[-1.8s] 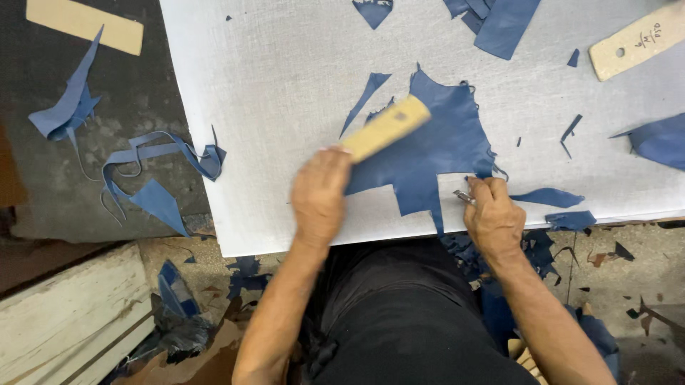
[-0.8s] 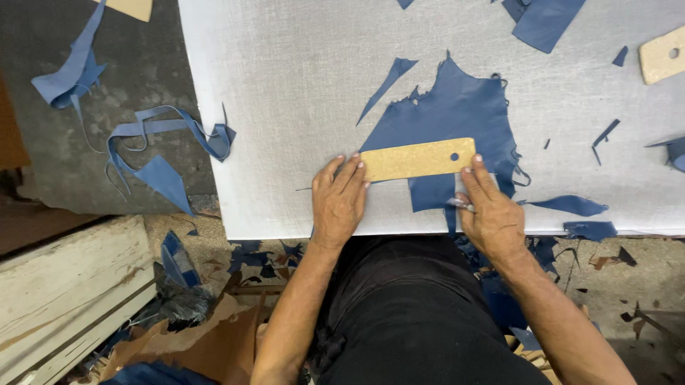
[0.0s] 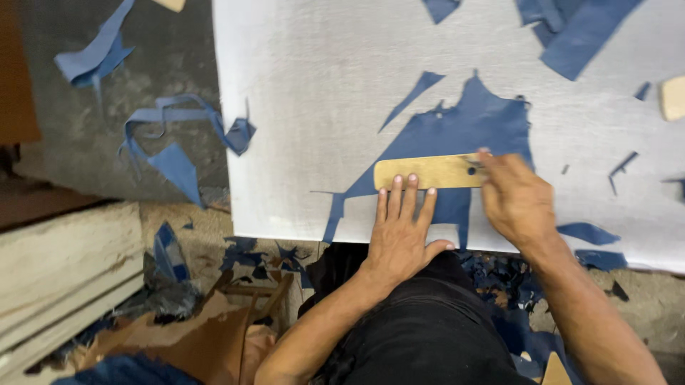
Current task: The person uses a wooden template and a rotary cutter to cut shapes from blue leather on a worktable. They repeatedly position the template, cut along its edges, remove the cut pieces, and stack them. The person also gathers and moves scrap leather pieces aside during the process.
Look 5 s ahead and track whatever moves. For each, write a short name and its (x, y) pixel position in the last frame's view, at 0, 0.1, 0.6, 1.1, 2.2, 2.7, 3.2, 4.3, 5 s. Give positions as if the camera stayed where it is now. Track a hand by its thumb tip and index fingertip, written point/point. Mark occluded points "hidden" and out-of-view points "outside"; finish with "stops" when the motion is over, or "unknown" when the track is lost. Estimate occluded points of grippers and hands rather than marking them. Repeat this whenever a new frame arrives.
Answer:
plain wooden template with hole: (430, 172) (428, 173) (431, 172) (436, 170) (443, 170) (449, 172) (446, 171) (319, 117) (319, 117)
metal cutting knife: (479, 166) (454, 166) (510, 165) (506, 165) (383, 211) (428, 202) (552, 191) (658, 139) (642, 127)
blue leather strip: hidden hidden hidden hidden hidden hidden hidden (547, 171) (611, 126)
squarish blue leather scrap with tail: hidden hidden hidden hidden hidden hidden hidden (512, 228) (573, 223)
left hand: (449, 247)/(428, 193) (448, 241)/(422, 187) (446, 227)/(437, 182) (462, 207)/(475, 160) (430, 163)/(454, 163) (425, 169)/(459, 162) (411, 175)/(449, 159) (417, 155)/(397, 150) (581, 219)/(555, 219)
right hand: (491, 178)/(482, 151) (442, 175)/(429, 155) (486, 175)/(465, 150) (518, 179)/(509, 159) (380, 213)/(383, 205) (403, 211)/(390, 196) (534, 203)/(520, 182) (622, 143)/(630, 133) (633, 104)/(636, 113)

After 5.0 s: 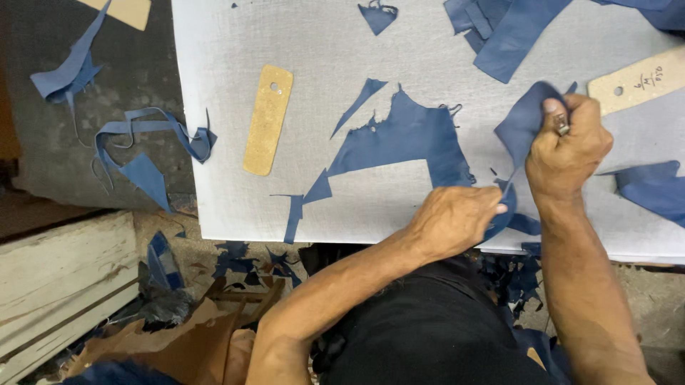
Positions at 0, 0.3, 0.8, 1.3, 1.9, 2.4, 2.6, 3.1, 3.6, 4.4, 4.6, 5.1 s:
plain wooden template with hole: (268, 120) (268, 120) (274, 118) (403, 148) (404, 156) (403, 153) (402, 153) (402, 152) (423, 154) (422, 154) (417, 153) (317, 73)
metal cutting knife: (561, 124) (524, 152) (477, 187) (471, 205) (388, 142) (515, 153) (462, 155) (464, 206) (472, 177) (351, 184) (373, 193) (527, 139)
ragged blue leather sheet: (412, 139) (412, 139) (407, 137) (433, 172) (449, 189) stops
blue leather strip: (527, 123) (520, 92) (510, 42) stops
squarish blue leather scrap with tail: (501, 214) (500, 293) (424, 211) stops
jagged blue leather scrap: hidden hidden hidden hidden hidden (424, 115) (424, 115) (424, 115) (424, 115) (424, 115) (424, 115) (379, 91)
left hand: (505, 210)/(486, 211) (488, 291)/(481, 281) (271, 144)/(250, 120) (401, 195)/(396, 159) (414, 216)/(398, 169) (414, 190)/(412, 155) (406, 172)/(444, 145) (392, 162)/(444, 150) (396, 155)/(443, 154) (426, 151)/(447, 153) (407, 142)/(439, 136) (411, 174)/(411, 122)
right hand: (552, 103)/(555, 112) (559, 43)/(576, 38) (462, 185)/(473, 191) (465, 205)/(475, 207) (386, 153)/(373, 134) (511, 165)/(501, 147) (466, 168)/(470, 154) (470, 219)/(470, 202) (448, 187)/(434, 167) (347, 180)/(353, 174) (385, 203)/(385, 187) (503, 141)/(517, 145)

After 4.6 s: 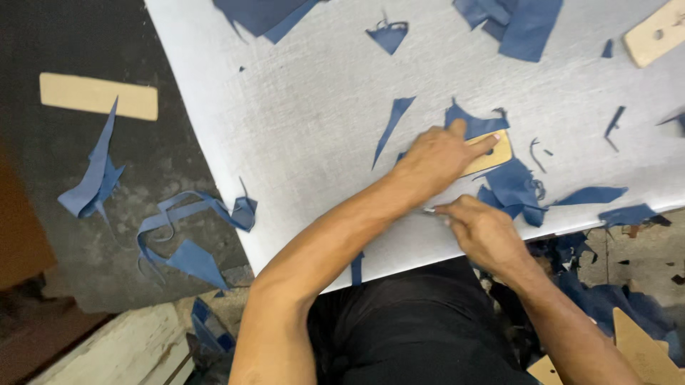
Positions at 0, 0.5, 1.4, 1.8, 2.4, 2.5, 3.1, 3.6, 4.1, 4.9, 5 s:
plain wooden template with hole: (471, 157) (344, 101) stops
metal cutting knife: (437, 211) (585, 109) outside (467, 34) (535, 138) (564, 190) (559, 251) outside outside outside (637, 232)
blue leather strip: hidden (497, 142) outside outside stops
jagged blue leather scrap: (474, 120) (416, 109) (413, 113) (412, 113) (425, 113) (445, 120) hidden hidden hidden hidden hidden
large triangular blue leather piece: outside outside outside outside outside outside outside outside outside outside (613, 174)
small blue leather triangle: hidden hidden (393, 195) (393, 195) (393, 195) (393, 195) (394, 197) (479, 236) stops
tapered blue leather offcut: (591, 196) (591, 196) (591, 196) (591, 196) (579, 203) (657, 212) hidden hidden hidden hidden hidden
left hand: (455, 149)/(486, 133) (473, 181)/(457, 129) (454, 156)/(450, 128) (455, 148)/(422, 113) (462, 151)/(436, 113) (478, 168)/(456, 129) (401, 242)/(393, 198) (392, 247)/(380, 219) (394, 143)/(367, 107) (617, 208)/(628, 143) (603, 235)/(616, 164)
right hand: (454, 217)/(448, 201) (558, 119)/(574, 118) outside (470, 31)/(473, 13) (539, 143)/(545, 139) (569, 201)/(569, 198) (559, 265)/(568, 264) outside outside outside (637, 226)/(620, 208)

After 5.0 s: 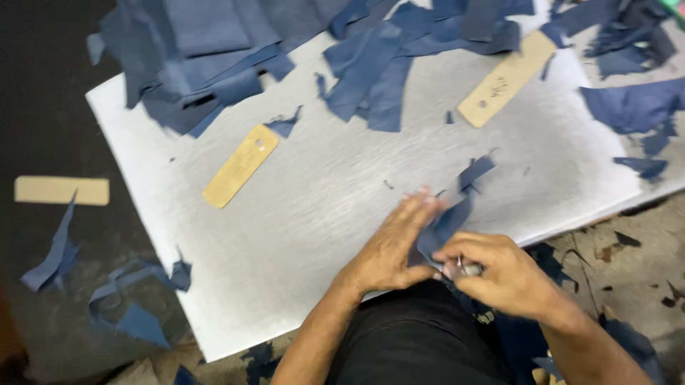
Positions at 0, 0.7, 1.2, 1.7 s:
metal cutting knife: (467, 267) (347, 213) (363, 215) (362, 219)
large triangular blue leather piece: (449, 219) (306, 233) (304, 234) (312, 230)
left hand: (432, 272)/(427, 214) (236, 290)/(234, 282) (246, 292)/(233, 277) (262, 282)/(246, 259)
right hand: (466, 262)/(453, 248) (339, 221)/(344, 207) (349, 226)/(367, 211) (349, 227)/(363, 221)

